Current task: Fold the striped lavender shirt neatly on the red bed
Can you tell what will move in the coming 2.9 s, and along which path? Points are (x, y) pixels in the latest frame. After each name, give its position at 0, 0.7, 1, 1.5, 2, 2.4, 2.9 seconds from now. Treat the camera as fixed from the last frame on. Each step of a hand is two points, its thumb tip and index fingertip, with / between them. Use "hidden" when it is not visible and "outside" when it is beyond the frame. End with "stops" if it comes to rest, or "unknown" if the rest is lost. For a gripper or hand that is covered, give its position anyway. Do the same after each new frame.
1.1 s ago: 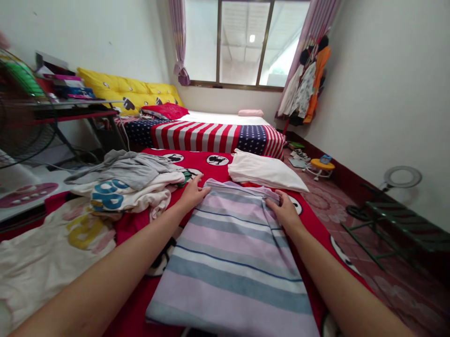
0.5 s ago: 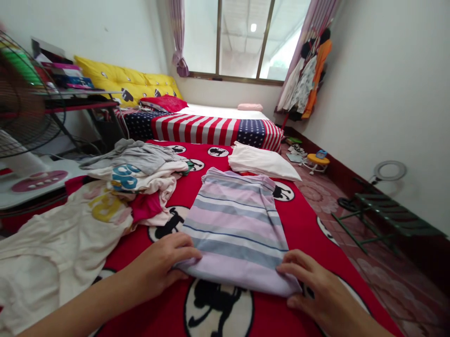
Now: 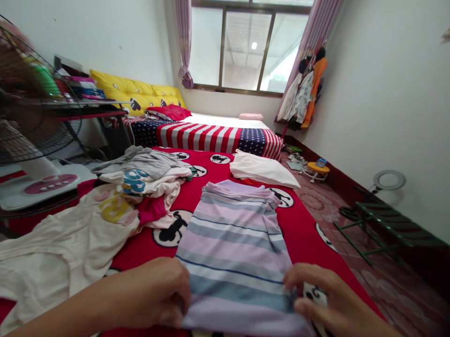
left hand: (181, 321)/(187, 321) (227, 205)/(229, 190) (212, 188)/(212, 184) (226, 191)/(230, 186) (228, 200)/(225, 187) (215, 191)/(214, 182) (215, 189)/(214, 183)
right hand: (292, 296)/(291, 290) (286, 203)/(280, 192) (269, 192)/(270, 195) (271, 194)/(271, 182) (252, 202)/(255, 190) (270, 200)/(284, 191) outside/(191, 288)

